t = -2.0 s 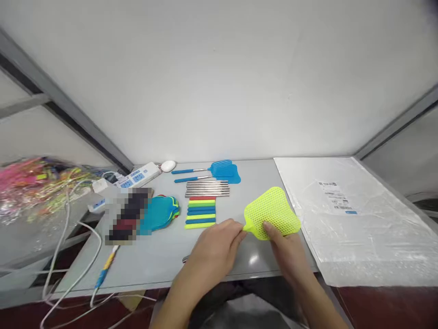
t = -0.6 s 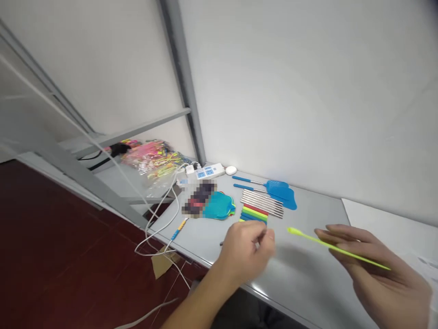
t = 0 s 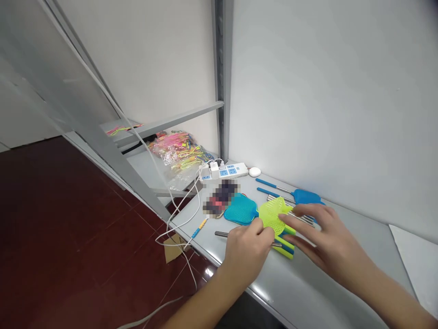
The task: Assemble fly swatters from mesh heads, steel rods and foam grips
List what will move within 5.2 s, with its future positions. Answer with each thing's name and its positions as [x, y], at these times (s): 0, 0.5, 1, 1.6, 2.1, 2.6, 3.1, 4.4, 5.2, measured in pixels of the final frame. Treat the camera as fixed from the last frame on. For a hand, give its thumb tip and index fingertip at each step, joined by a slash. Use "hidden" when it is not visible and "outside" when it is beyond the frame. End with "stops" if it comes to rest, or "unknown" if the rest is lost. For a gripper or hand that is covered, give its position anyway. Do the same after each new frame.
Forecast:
neon green mesh swatter head: [275, 215] [247, 208] [240, 209] [242, 205] stops
steel rod: [248, 239] [238, 247] [244, 251] [301, 215] hidden hidden hidden hidden hidden
blue mesh swatter head: [311, 205] [311, 205] [311, 205] [311, 205] [311, 205] [317, 212] [323, 221] [338, 328] [313, 294]
steel rod: [285, 198] [285, 198] [285, 198] [285, 198] [285, 198] [285, 196] [289, 200] [332, 264] [314, 243]
blue foam grip: [268, 192] [268, 192] [268, 192] [268, 192] [268, 192] [268, 189] [272, 191] [329, 236] [315, 221]
left hand: [264, 234]/[264, 244] [271, 258]/[256, 251] [274, 275]/[264, 263] [370, 275]/[367, 249] [315, 227]/[304, 201] [311, 225]/[296, 202] [310, 225]/[295, 202] [302, 217]/[290, 198] [298, 209]/[284, 192]
right hand: [296, 232]/[289, 215] [264, 216]/[254, 215] [254, 225]/[247, 217] [337, 244]/[328, 249] [300, 203]/[297, 208] [296, 197]/[291, 199] [294, 198]/[295, 200] [336, 266]/[333, 251] [316, 244]/[316, 238]

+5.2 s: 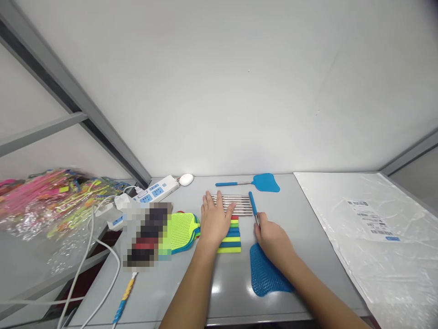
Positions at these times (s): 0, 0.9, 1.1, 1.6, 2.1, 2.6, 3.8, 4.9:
blue mesh swatter head: [270, 271] [266, 271] [267, 276] [265, 275] [303, 277] hidden hidden [370, 237]
steel rod: [258, 222] [258, 223] [258, 225] [257, 225] [282, 223] hidden [340, 208] [302, 263]
blue foam grip: [253, 203] [254, 204] [255, 206] [253, 206] [272, 207] [265, 237] [221, 281] [226, 257]
left hand: [233, 203]/[219, 192] [231, 203]/[218, 191] [232, 202]/[218, 191] [232, 202]/[219, 191] [264, 232]/[271, 227] [302, 257]/[291, 248] [229, 291]/[232, 293] [220, 262]/[225, 258]
right hand: [258, 224]/[257, 218] [258, 225]/[258, 220] [259, 227]/[259, 223] [257, 227]/[257, 224] [283, 224]/[286, 231] [313, 263]/[306, 262] [366, 218]/[353, 214] [331, 257]/[310, 251]

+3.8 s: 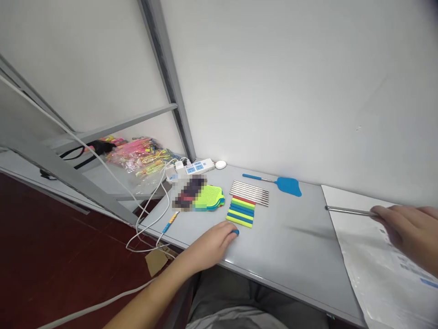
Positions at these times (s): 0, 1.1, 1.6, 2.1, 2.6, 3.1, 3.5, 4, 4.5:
blue mesh swatter head: hidden [380, 249] [375, 240] [323, 227] [269, 270] outside outside [235, 276] [219, 253]
steel rod: [352, 212] [302, 250] [306, 250] [400, 268] [359, 295] outside outside outside [314, 265]
blue foam grip: [233, 232] [238, 224] [239, 226] stops
left hand: [238, 235]/[239, 240] [234, 224]/[238, 223] [233, 225]/[237, 219] [242, 240]/[241, 242] [262, 258]/[266, 252] [277, 325]/[278, 300] unknown
right hand: [375, 224]/[365, 221] [332, 254]/[312, 242] [329, 247]/[317, 239] [375, 257]/[383, 264] [331, 280]/[329, 284] outside outside outside [311, 283]/[313, 287]

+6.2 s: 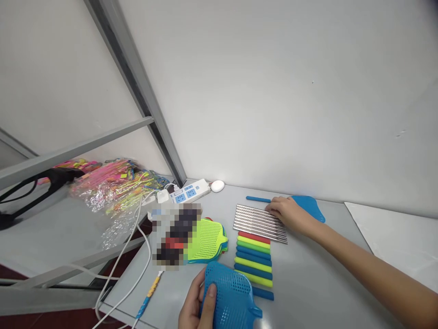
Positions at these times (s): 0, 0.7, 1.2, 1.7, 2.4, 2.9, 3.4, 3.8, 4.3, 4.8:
blue mesh swatter head: [229, 298] [231, 298] [207, 242] [207, 244] [206, 241] stops
blue mesh swatter head: [309, 207] [309, 207] [309, 207] [309, 207] [304, 207] [308, 202] [312, 206] [309, 205] [324, 206] outside
steel rod: [282, 204] [282, 204] [282, 204] [282, 204] [280, 203] [277, 201] [278, 204] [277, 205] [286, 201] [352, 315]
blue foam grip: [258, 199] [258, 199] [258, 199] [258, 199] [260, 200] [259, 199] [259, 199] [258, 201] [267, 195] [290, 302]
left hand: [212, 282]/[209, 268] [206, 286]/[212, 260] [198, 284]/[197, 254] [205, 273]/[206, 252] outside/[271, 268] [281, 290]/[268, 244] [283, 282]/[269, 237] [285, 273]/[269, 231] [287, 272]/[271, 231] outside/[325, 319]
right hand: [271, 208]/[267, 216] [257, 306]/[232, 299] [222, 233]/[210, 235] [240, 241]/[229, 243] [298, 215]/[291, 210] [281, 200]/[279, 198] [284, 203]/[285, 207] [284, 203]/[285, 207] [295, 201]/[295, 205] [382, 328]/outside

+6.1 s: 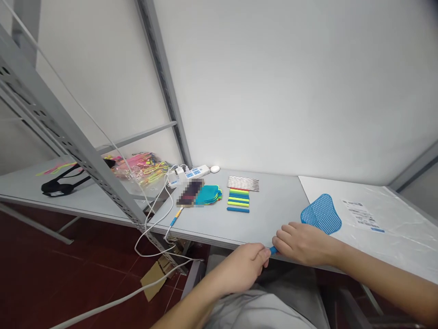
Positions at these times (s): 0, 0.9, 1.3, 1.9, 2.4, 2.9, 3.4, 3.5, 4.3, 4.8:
blue mesh swatter head: [322, 216] [340, 198] [369, 187] [417, 168] [350, 212] [319, 218] [317, 218] [317, 218] [311, 220] [308, 219]
steel rod: hidden hidden [290, 187] [335, 169] [288, 215] [269, 220] [270, 215] [270, 215] [265, 213] [263, 213]
blue foam grip: [264, 253] [268, 200] [276, 187] [229, 215] [238, 212] [242, 209] [241, 206] stops
left hand: [269, 251]/[265, 269] [271, 205]/[268, 204] [287, 191]/[278, 193] [242, 206]/[235, 220] [242, 215]/[244, 213] [241, 211]/[246, 212] [241, 208]/[243, 207] [240, 208]/[243, 207] [228, 212]/[226, 201] [229, 211]/[226, 200]
right hand: [280, 246]/[284, 247] [285, 205]/[290, 212] [290, 188]/[297, 197] [340, 172]/[340, 173] [303, 217]/[296, 212] [283, 221]/[277, 218] [280, 219]/[276, 213] [280, 219]/[276, 213] [276, 217]/[271, 212] [274, 217]/[269, 212]

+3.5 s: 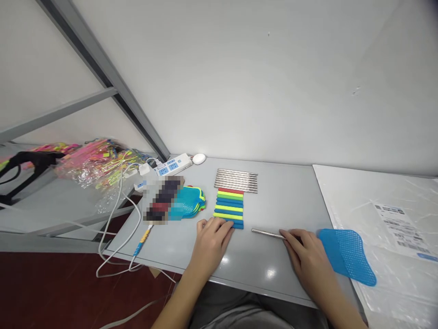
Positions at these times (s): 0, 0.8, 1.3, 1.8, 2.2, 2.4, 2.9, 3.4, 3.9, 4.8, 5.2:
blue mesh swatter head: [346, 254] [335, 255] [331, 253] [332, 254] [333, 253] [335, 257] [294, 233] [265, 262] [239, 234] [239, 255] [223, 234]
steel rod: [272, 234] [265, 230] [262, 230] [262, 230] [263, 230] [265, 229] [393, 256] [353, 252] [314, 216] [312, 240] [339, 214]
left hand: [230, 230]/[234, 226] [213, 237]/[209, 220] [214, 235]/[210, 216] [216, 231]/[213, 214] [217, 229]/[214, 211] [218, 229]/[214, 212] [244, 247]/[241, 221] [260, 244]/[265, 250] [240, 220]/[238, 216] [215, 240]/[232, 232] [220, 233]/[218, 217]
right hand: [286, 243]/[281, 231] [281, 239]/[273, 229] [277, 238]/[270, 228] [278, 238]/[272, 229] [277, 238]/[272, 229] [279, 238]/[275, 230] [391, 247]/[385, 249] [337, 238]/[335, 241] [381, 241]/[419, 228] [283, 244]/[278, 253] [304, 216]/[293, 212]

